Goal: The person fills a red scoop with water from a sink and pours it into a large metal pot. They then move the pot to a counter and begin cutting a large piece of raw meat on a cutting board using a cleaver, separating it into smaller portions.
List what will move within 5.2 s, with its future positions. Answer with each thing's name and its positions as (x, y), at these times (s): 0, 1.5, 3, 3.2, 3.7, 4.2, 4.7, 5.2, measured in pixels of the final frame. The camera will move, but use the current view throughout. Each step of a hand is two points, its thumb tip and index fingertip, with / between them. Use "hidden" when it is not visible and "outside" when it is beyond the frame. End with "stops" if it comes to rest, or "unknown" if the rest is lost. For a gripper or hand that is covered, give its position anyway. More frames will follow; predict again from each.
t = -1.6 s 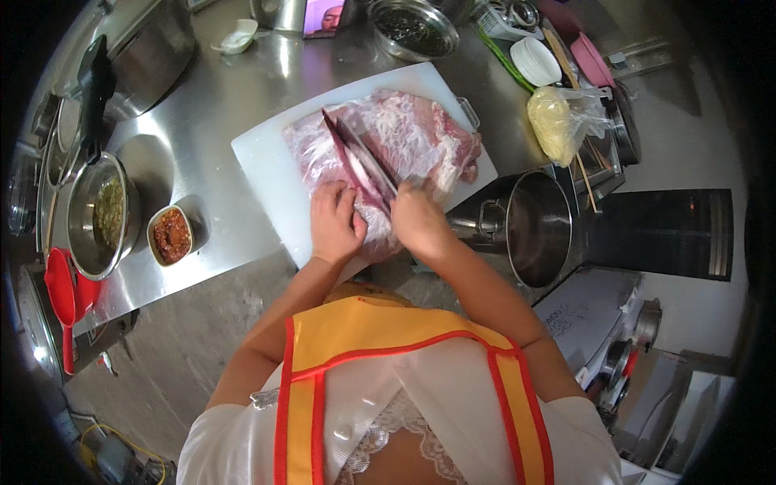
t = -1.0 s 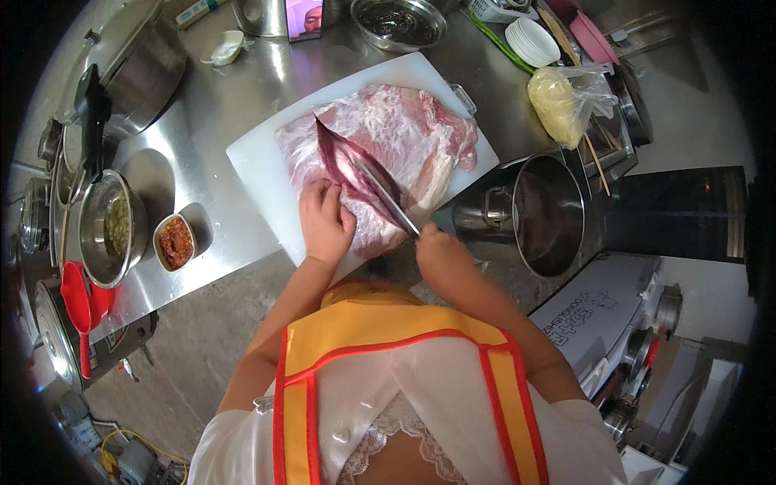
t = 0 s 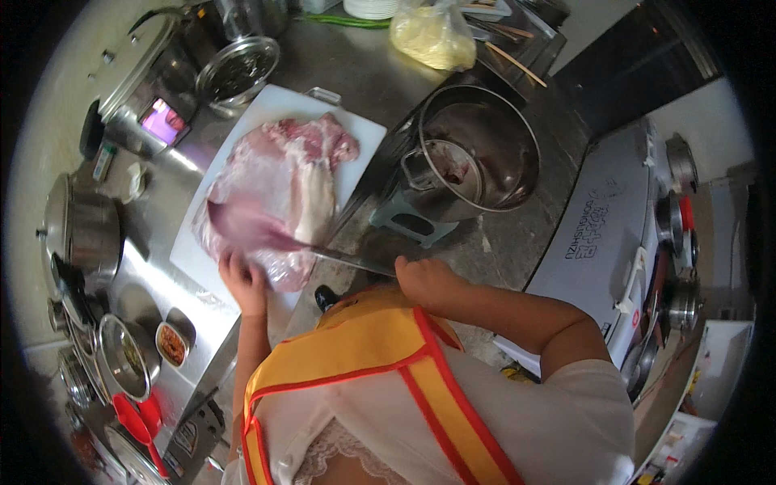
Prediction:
steel cleaver with wooden handle: (346, 259) (307, 242) (301, 241) (282, 230) (281, 226) (251, 215) (200, 176) (271, 220)
large slab of raw meat: (276, 194) (274, 201) (270, 207) (268, 208) (267, 205) (261, 204) (253, 197) (240, 216)
left hand: (249, 265)/(239, 247) (262, 269)/(263, 261) (254, 286)/(253, 280) (230, 261)/(225, 245) (243, 254)/(246, 233) (251, 255)/(249, 237) (254, 261)/(251, 246) (242, 266)/(239, 252)
right hand: (409, 281)/(410, 272) (354, 271)/(364, 262) (346, 278)/(359, 271) (320, 262)/(331, 254) (319, 260)/(329, 255) (282, 239)/(293, 233) (225, 184)/(232, 185) (307, 252)/(319, 244)

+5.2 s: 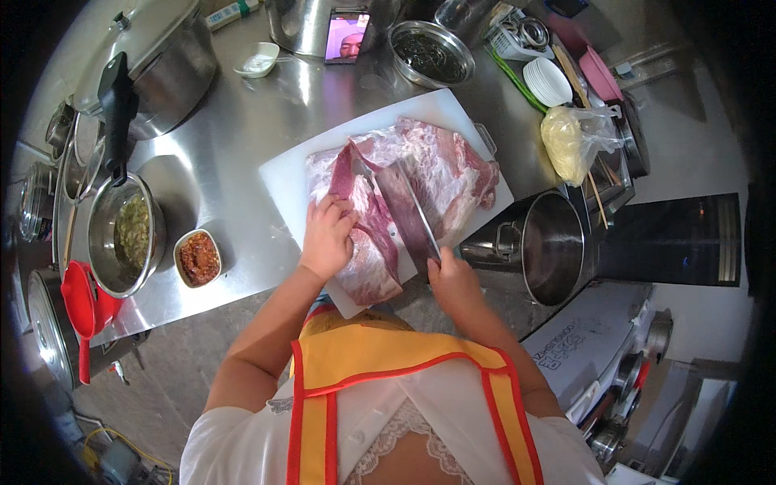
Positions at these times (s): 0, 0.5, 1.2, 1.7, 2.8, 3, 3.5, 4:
steel cleaver with wooden handle: (410, 212) (375, 181) (402, 190) (383, 200) (348, 141) (360, 125) (459, 186) (499, 220)
large slab of raw meat: (403, 194) (404, 193) (432, 176) stops
long strip of raw meat: hidden hidden (352, 228) (353, 226) (339, 230) (338, 230) (350, 218) (345, 213)
left hand: (346, 232)/(356, 217) (347, 233)/(356, 218) (332, 233)/(338, 215) (330, 233)/(337, 216) (306, 236)/(311, 226) (307, 237)/(314, 220) (345, 200)/(339, 202) (333, 181)/(330, 173)
right hand: (430, 261)/(440, 260) (402, 223)/(402, 224) (425, 239)/(438, 237) (413, 245)/(418, 245) (368, 169)/(372, 168) (378, 157)/(386, 154) (462, 230)/(464, 231) (497, 260)/(496, 255)

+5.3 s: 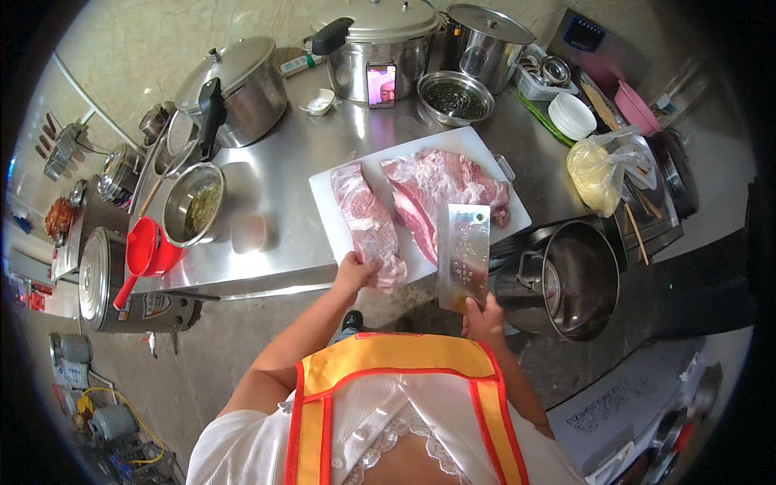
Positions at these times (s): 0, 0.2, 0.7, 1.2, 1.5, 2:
steel cleaver with wooden handle: (464, 257) (438, 251) (437, 264) (433, 246) (411, 225) (384, 212)
left hand: (381, 263)/(370, 257) (386, 274)/(381, 270) (359, 205)/(349, 191) (368, 205)/(364, 189) (363, 202)/(355, 187) (366, 204)/(354, 188)
right hand: (468, 297)/(470, 301) (445, 293)/(449, 300) (440, 307)/(444, 313) (437, 291)/(443, 300) (422, 266)/(431, 270) (401, 248)/(409, 248)

